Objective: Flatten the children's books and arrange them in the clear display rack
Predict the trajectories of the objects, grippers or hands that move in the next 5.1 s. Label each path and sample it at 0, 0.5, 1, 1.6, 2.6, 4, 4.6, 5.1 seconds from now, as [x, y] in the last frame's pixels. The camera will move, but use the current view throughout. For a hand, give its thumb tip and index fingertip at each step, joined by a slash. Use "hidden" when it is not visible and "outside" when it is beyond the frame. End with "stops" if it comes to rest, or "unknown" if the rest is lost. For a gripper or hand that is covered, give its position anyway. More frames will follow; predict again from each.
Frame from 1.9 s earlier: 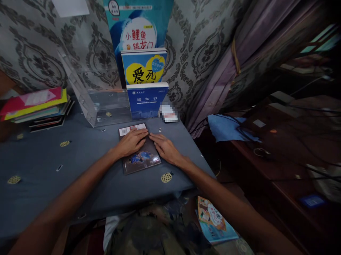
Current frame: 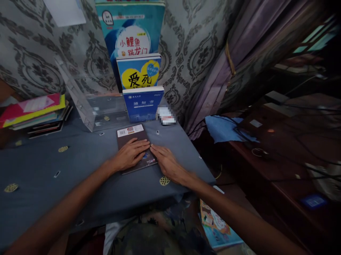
blue-purple children's book with gold title and dark back cover: [136, 148] [136, 148] [136, 148] [136, 148] [130, 148] [131, 142] [133, 150] [133, 150]
left hand: [143, 153]/[152, 147] [141, 147]/[150, 141] [144, 157]/[153, 152] [140, 168]/[150, 160] [119, 173]/[124, 160] [111, 145]/[119, 142] [114, 142]/[113, 142] [123, 139]/[124, 133]
right hand: [159, 160]/[146, 148] [155, 153]/[145, 143] [161, 166]/[147, 154] [161, 172]/[148, 157] [137, 159]/[133, 151] [148, 146]/[146, 141] [148, 144]/[149, 150] [137, 138]/[134, 133]

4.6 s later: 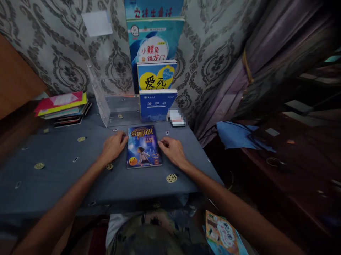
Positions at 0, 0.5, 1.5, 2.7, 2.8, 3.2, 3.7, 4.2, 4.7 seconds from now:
left hand: [127, 136]/[126, 137] [135, 135]/[135, 130] [151, 133]/[154, 129] [152, 148]/[157, 147] [152, 150]/[158, 150] [153, 155]/[159, 155] [153, 167]/[160, 164] [137, 176]/[149, 167] [128, 169]/[136, 158]
right hand: [158, 142]/[159, 147] [147, 136]/[145, 131] [157, 132]/[151, 129] [163, 153]/[153, 150] [164, 157]/[153, 152] [165, 162]/[154, 156] [167, 171]/[155, 163] [169, 175]/[155, 163] [163, 160]/[155, 157]

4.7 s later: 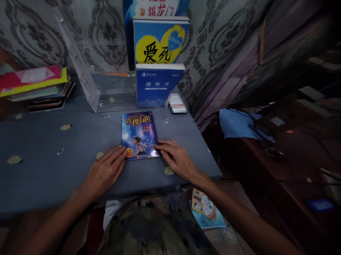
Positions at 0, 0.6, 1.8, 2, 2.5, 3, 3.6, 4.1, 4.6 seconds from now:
blue-purple children's book with gold title and dark back cover: [140, 135] [128, 135] [130, 132] [131, 133] [129, 133] [128, 133] [129, 131] [132, 129] [131, 128]
left hand: [123, 162]/[132, 151] [129, 136]/[127, 131] [147, 126]/[144, 121] [148, 126]/[145, 121] [148, 127]/[143, 122] [148, 129]/[143, 122] [143, 122]/[141, 116] stops
right hand: [163, 151]/[153, 148] [144, 149]/[133, 149] [159, 118]/[152, 111] [160, 117]/[152, 111] [159, 119]/[151, 113] [156, 125]/[147, 120] [148, 116]/[141, 113] [144, 113]/[139, 110] [146, 116]/[138, 112]

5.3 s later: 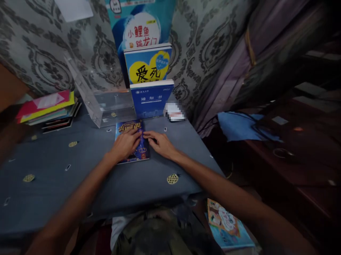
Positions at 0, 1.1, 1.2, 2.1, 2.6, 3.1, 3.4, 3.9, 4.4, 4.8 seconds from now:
left hand: [139, 139]/[142, 133] [146, 157]/[148, 149] [146, 157]/[148, 149] [146, 157]/[147, 152] [146, 157]/[145, 154] [145, 157]/[146, 153] [146, 158]/[146, 153] [147, 159]/[148, 153] [148, 160]/[146, 154] [148, 161]/[144, 154]
right hand: [149, 140]/[140, 135] [149, 141]/[141, 140] [149, 142]/[141, 142] [149, 144]/[142, 146] [149, 147]/[142, 149] [148, 150]/[141, 151] [149, 151]/[141, 151] [148, 149]/[142, 151] [145, 149]/[143, 150] [144, 149]/[143, 150]

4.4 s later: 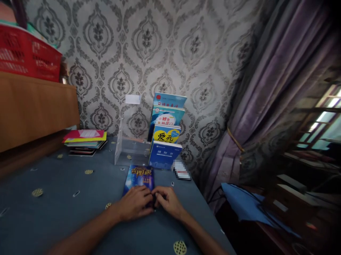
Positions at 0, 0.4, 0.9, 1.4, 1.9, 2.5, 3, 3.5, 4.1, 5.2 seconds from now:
left hand: [152, 211]/[152, 203] [152, 212]/[150, 202] [152, 210]/[150, 203] [153, 210]/[152, 203] [154, 209]/[152, 203] [153, 208]/[152, 202] [150, 202]/[153, 197] [152, 179]/[154, 172] [153, 178]/[154, 170] [152, 211]/[153, 189]
right hand: [154, 194]/[150, 196] [153, 193]/[151, 196] [154, 195]/[149, 195] [155, 196]/[149, 196] [156, 196]/[149, 197] [156, 196]/[149, 197] [156, 195]/[148, 191] [156, 195]/[148, 193] [156, 193]/[149, 192] [147, 179]/[144, 172]

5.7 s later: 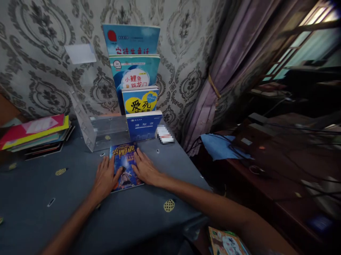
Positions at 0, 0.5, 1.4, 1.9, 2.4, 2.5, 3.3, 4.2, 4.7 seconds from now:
blue-purple children's book with gold title and dark back cover: [126, 166] [125, 168] [132, 169] [140, 158] [142, 134] [141, 136] [147, 138] [145, 121] [143, 117]
left hand: [120, 167]/[115, 155] [112, 157]/[112, 154] [120, 156]/[119, 155] [129, 150]/[127, 145] [132, 135]/[131, 130] [132, 138]/[130, 134] [136, 139]/[134, 136] [133, 125]/[132, 125] [131, 125]/[130, 125]
right hand: [131, 165]/[132, 151] [132, 167]/[134, 154] [139, 158]/[138, 151] [147, 149]/[147, 145] [152, 135]/[151, 132] [151, 139]/[150, 136] [155, 139]/[154, 137] [152, 125]/[153, 122] [150, 120]/[149, 115]

